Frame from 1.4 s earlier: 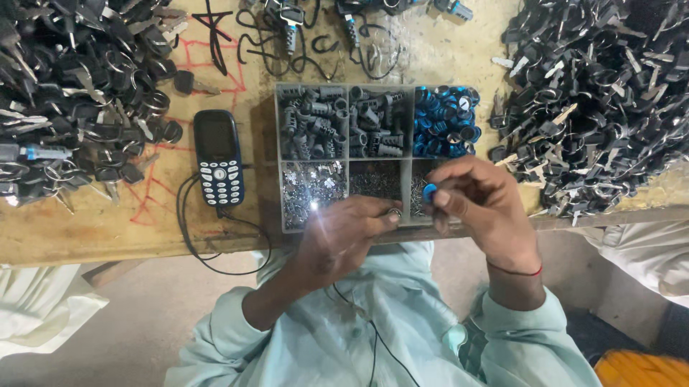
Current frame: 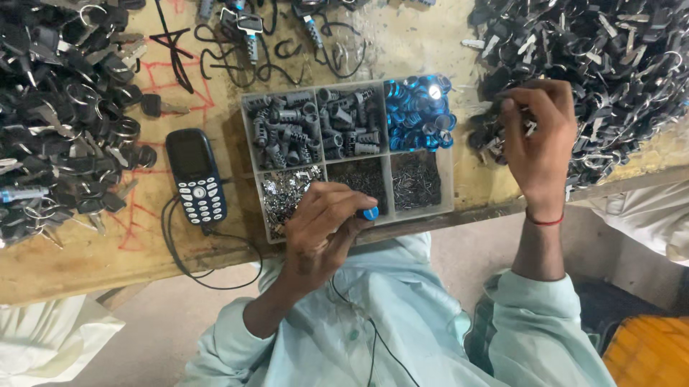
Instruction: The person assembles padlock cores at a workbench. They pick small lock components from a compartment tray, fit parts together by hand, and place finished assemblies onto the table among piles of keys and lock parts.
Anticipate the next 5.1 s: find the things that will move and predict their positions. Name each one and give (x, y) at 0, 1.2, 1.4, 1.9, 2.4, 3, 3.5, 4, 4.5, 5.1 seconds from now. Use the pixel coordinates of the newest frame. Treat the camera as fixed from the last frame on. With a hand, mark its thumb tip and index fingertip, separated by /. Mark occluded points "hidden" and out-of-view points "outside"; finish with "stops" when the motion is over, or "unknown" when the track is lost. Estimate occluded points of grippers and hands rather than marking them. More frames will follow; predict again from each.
left hand: (368, 219)/(369, 199) (370, 234)/(368, 199) (315, 212)/(310, 201) (307, 218)/(301, 213) (312, 214)/(305, 208) (317, 223)/(308, 214) (355, 223)/(356, 212) (364, 226)/(365, 215) (357, 223)/(359, 207) (363, 229)/(360, 221)
right hand: (505, 103)/(506, 98) (439, 201)/(434, 157) (474, 171)/(472, 141) (367, 209)/(368, 197) (377, 203)/(375, 194) (383, 198)/(375, 186) (379, 217)/(376, 218) (379, 221)/(374, 223) (377, 220)/(375, 209) (409, 199)/(414, 186)

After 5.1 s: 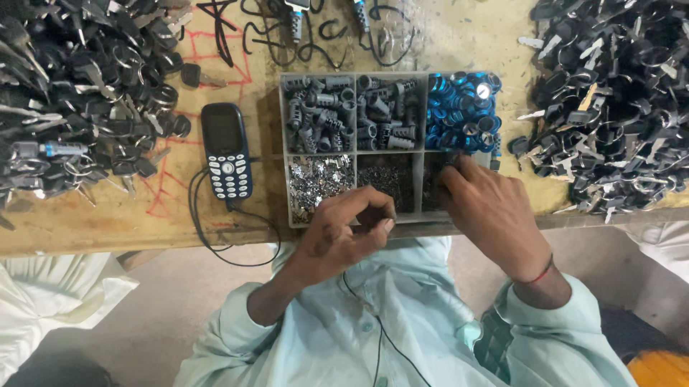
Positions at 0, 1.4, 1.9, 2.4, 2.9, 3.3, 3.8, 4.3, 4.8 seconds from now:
grey lock cylinder: hidden hidden hidden hidden hidden hidden hidden (408, 219) (394, 221)
left hand: (388, 225)/(386, 217) (388, 223)/(387, 211) (387, 223)/(386, 211) (383, 239)/(391, 228) (384, 236)/(393, 228) (382, 220)/(387, 216) (382, 220)/(388, 215) (392, 228)/(390, 219) (388, 225)/(377, 224)
right hand: (438, 200)/(445, 187) (406, 221)/(409, 210) (408, 218)/(412, 211) (405, 229)/(398, 226) (412, 219)/(404, 205) (408, 120)/(404, 106) (420, 115)/(415, 92) (402, 225)/(411, 200) (418, 223)/(398, 212)

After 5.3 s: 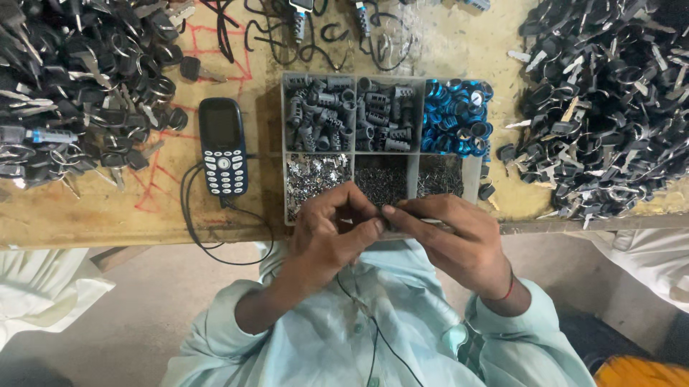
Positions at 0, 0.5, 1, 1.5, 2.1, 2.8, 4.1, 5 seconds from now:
blue metal lock cap: hidden hidden (419, 214) (412, 221) (401, 230) hidden hidden hidden
grey lock cylinder: (385, 223) (388, 216) (405, 215) hidden hidden hidden hidden hidden
black-headed keys on a ring: (487, 192) (487, 192) (487, 192) (487, 192) (504, 191) (433, 225) hidden hidden
left hand: (380, 222)/(373, 218) (381, 222)/(383, 210) (391, 236)/(401, 223) (403, 238)/(410, 207) (398, 229)/(403, 214) (396, 245)/(409, 224) (330, 198)/(326, 192) (371, 202)/(375, 190)
right hand: (412, 228)/(396, 213) (432, 160)/(434, 145) (431, 216)/(429, 206) (406, 224)/(415, 205) (491, 197)/(507, 177) (420, 233)/(451, 226) (384, 198)/(394, 187) (402, 199)/(396, 201)

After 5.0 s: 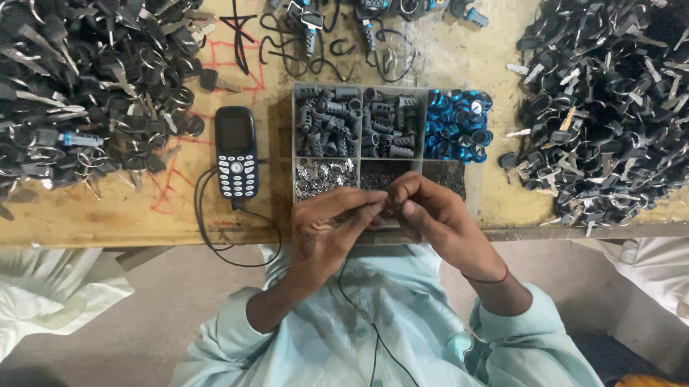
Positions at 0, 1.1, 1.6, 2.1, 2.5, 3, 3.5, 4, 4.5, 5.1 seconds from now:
grey lock cylinder: hidden hidden hidden hidden hidden hidden (405, 218) (392, 225) (395, 221) (398, 221)
small metal shutter piece: (385, 202) (387, 224) (392, 230) (396, 229) (404, 234) (385, 232) (385, 232) hidden hidden hidden
left hand: (376, 209)/(380, 197) (383, 226)/(384, 218) (387, 232)/(387, 223) (388, 234)/(392, 225) (393, 237)/(394, 227) (377, 237)/(383, 233) (380, 232)/(385, 227) (387, 232)/(378, 230) (392, 225)/(391, 208) (390, 219)/(395, 209)
right hand: (406, 207)/(401, 209) (433, 207)/(436, 198) (453, 203)/(455, 195) (409, 232)/(410, 228) (410, 233)/(417, 227) (402, 181)/(404, 165) (410, 229)/(403, 202) (415, 231)/(393, 211) (394, 237)/(393, 202) (466, 166)/(464, 160)

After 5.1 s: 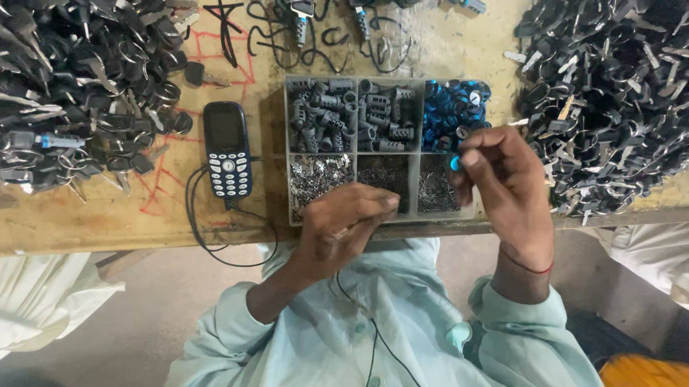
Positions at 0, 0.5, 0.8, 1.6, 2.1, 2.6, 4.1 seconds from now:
blue metal lock cap: (455, 162) (412, 222) (401, 225) (395, 213) hidden hidden hidden
black-headed keys on a ring: (504, 151) (504, 151) (504, 151) (509, 156) (428, 216) hidden hidden
left hand: (386, 213)/(391, 202) (388, 239)/(393, 227) (387, 246)/(394, 229) (391, 221)/(397, 198) (381, 226)/(397, 206) (388, 234)/(401, 213) (337, 205)/(329, 201)
right hand: (461, 156)/(460, 150) (422, 225)/(410, 211) (413, 232)/(411, 207) (497, 165)/(514, 144) (417, 216)/(421, 198) (438, 218)/(434, 191) (401, 206)/(398, 193)

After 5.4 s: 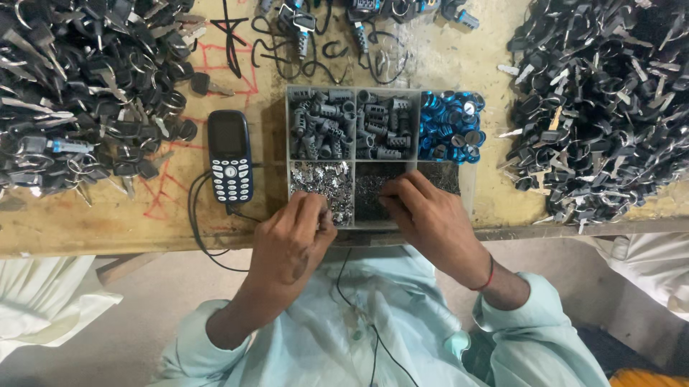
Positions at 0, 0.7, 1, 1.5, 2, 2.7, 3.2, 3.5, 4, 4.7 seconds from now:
small metal shutter piece: hidden (383, 215) (389, 214) (396, 214) (385, 219) (384, 226) (394, 229) (394, 232) (387, 247) (376, 215)
left hand: (326, 220)/(317, 215) (372, 218)/(374, 209) (379, 217)/(383, 206) (386, 218)/(386, 203) (374, 220)/(380, 205) (378, 231)/(381, 223) (387, 235)/(387, 225) (384, 234)/(390, 227) (383, 255)/(386, 244) (369, 217)/(375, 212)
right hand: (388, 205)/(388, 194) (396, 215)/(389, 217) (400, 211)/(388, 214) (404, 210)/(396, 212) (393, 224)/(392, 208) (433, 211)/(441, 199) (439, 218)/(442, 208) (397, 240)/(407, 231) (397, 258)/(395, 248) (391, 160)/(394, 140)

